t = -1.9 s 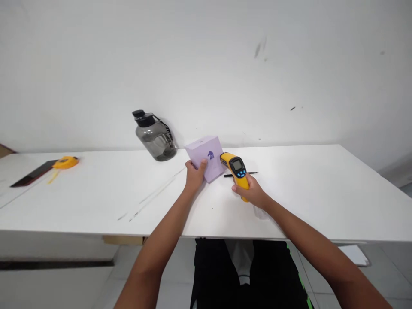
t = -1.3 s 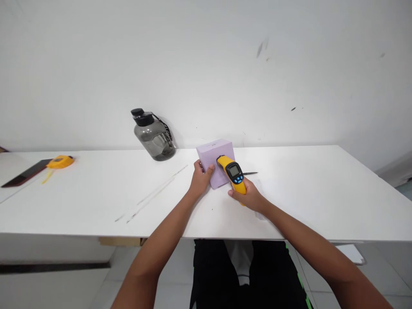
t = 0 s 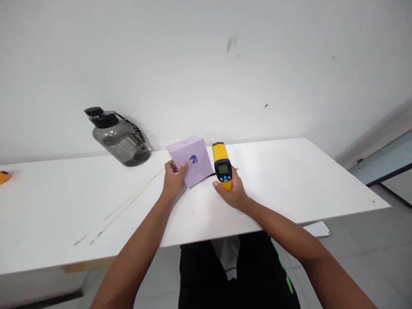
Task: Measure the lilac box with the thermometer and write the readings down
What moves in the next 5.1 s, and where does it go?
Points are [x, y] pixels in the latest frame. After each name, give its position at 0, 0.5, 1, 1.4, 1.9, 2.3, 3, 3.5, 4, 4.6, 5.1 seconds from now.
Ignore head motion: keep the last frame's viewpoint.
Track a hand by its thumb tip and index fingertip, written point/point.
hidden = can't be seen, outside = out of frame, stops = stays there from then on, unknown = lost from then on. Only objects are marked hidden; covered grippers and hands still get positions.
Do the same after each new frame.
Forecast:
lilac box: [190, 160] [181, 155] stops
yellow infrared thermometer: [222, 167] [230, 162] [231, 161] [230, 160] [231, 161] [230, 161] [200, 195] [200, 197] [205, 196] stops
black pen: [212, 174] [212, 174] [212, 174] [212, 174] [212, 174] [212, 174] [212, 174] [212, 174] [212, 174] [283, 203] [282, 197]
left hand: [186, 163]/[177, 161] [186, 164]/[168, 159] [186, 164]/[168, 159] [186, 165]/[168, 159] [186, 165]/[168, 159] [186, 164]/[168, 159] [186, 165]/[168, 158] [186, 165]/[168, 158] [187, 165]/[161, 156] [257, 241]/[255, 217] [251, 232]/[255, 217]
right hand: [214, 183]/[219, 165] [220, 176]/[227, 161] [221, 176]/[228, 160] [221, 176]/[228, 160] [221, 177]/[229, 159] [220, 177]/[228, 159] [207, 209]/[203, 188] [203, 212]/[200, 190] [229, 170]/[228, 170] [252, 189]/[257, 191] [252, 195]/[254, 206]

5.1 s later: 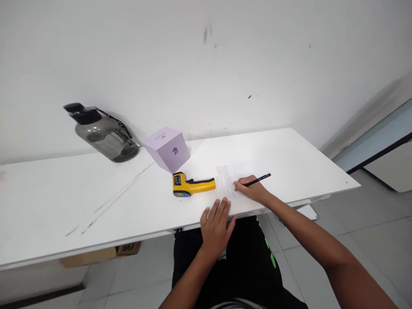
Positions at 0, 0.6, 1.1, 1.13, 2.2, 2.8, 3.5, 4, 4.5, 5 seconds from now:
lilac box: [167, 149] [167, 149] [167, 149] [167, 149] [167, 149] [167, 149] [167, 150] [168, 150] [166, 151] [175, 156]
yellow infrared thermometer: [191, 185] [191, 185] [191, 185] [191, 185] [191, 185] [191, 185] [191, 185] [188, 188] [193, 166] [194, 167]
black pen: [254, 181] [252, 181] [250, 180] [250, 180] [252, 180] [246, 164] [213, 157] [210, 158] stops
left hand: [233, 216]/[234, 201] [233, 216]/[232, 201] [233, 215]/[231, 201] [233, 215]/[232, 201] [234, 215]/[233, 201] [226, 225]/[224, 199] [174, 158]/[138, 148] [174, 157]/[142, 148] [171, 157]/[146, 148] [167, 157]/[161, 151]
right hand: [233, 183]/[236, 193] [233, 183]/[238, 193] [233, 183]/[239, 193] [233, 183]/[239, 193] [234, 183]/[244, 192] [228, 164]/[229, 174] [225, 154]/[222, 151] [196, 191]/[195, 173] [197, 179]/[192, 168] [187, 182]/[191, 175]

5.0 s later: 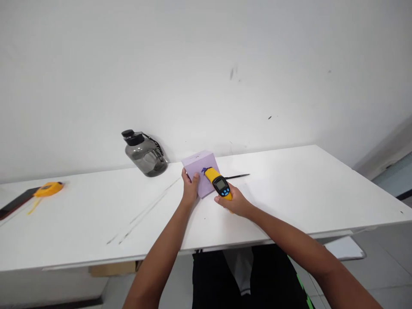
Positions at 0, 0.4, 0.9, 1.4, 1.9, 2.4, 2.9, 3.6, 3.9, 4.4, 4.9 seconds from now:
yellow infrared thermometer: [220, 184] [218, 184] [218, 184] [234, 172] [236, 170] [235, 171] stops
left hand: [195, 173]/[188, 166] [198, 176]/[192, 166] [199, 176]/[192, 166] [200, 176]/[184, 166] [202, 177]/[182, 165] [204, 177]/[183, 164] stops
right hand: [215, 198]/[217, 192] [214, 198]/[219, 195] [214, 198]/[217, 193] [226, 181]/[230, 176] [227, 180]/[232, 175] [227, 181]/[231, 174] [226, 182]/[230, 174] stops

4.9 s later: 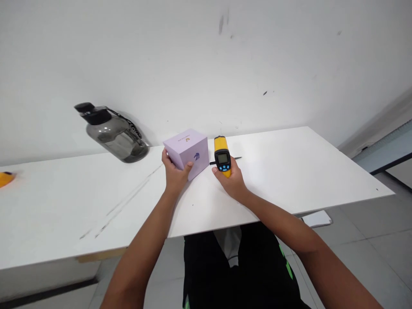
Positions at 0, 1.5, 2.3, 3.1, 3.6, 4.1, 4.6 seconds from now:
lilac box: [187, 153] [175, 150] stops
yellow infrared thermometer: [222, 156] [200, 189] stops
left hand: [193, 164]/[166, 147] [183, 159]/[152, 148] stops
right hand: [213, 169]/[219, 158] [202, 204]/[202, 179] [206, 204]/[202, 183] [204, 205]/[202, 183] [203, 205]/[202, 183] [204, 203]/[203, 183] [202, 201]/[204, 182]

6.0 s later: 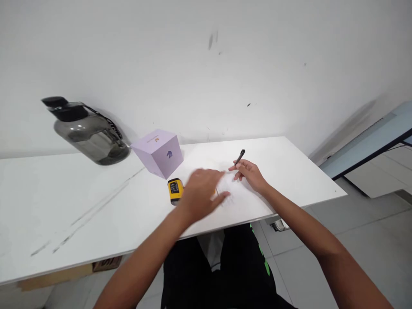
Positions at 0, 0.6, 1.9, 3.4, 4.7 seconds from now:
black pen: [238, 159] [249, 180] [245, 181] [244, 181] [203, 162]
left hand: [222, 192]/[222, 172] [228, 204]/[226, 184] stops
right hand: [236, 164]/[233, 163] [230, 179]/[233, 190] [228, 186]/[239, 193] [227, 184]/[240, 192] [217, 161]/[214, 158]

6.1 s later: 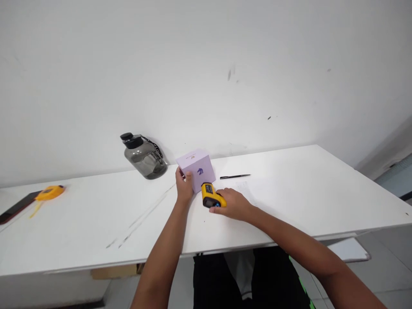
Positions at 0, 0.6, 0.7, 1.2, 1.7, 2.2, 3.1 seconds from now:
lilac box: [196, 170] [203, 171] stops
yellow infrared thermometer: [212, 197] [222, 183] [221, 183] [221, 184] [220, 183] [219, 184] [230, 176]
left hand: [190, 170]/[185, 167] [199, 172]/[189, 171] [199, 173]/[190, 172] [200, 174]/[191, 172] [200, 173]/[191, 171] stops
right hand: [209, 209]/[215, 196] [224, 182]/[222, 191] [223, 182]/[222, 191] [224, 183]/[222, 193] [224, 184]/[222, 192] [223, 185]/[222, 193] [247, 183]/[228, 181]

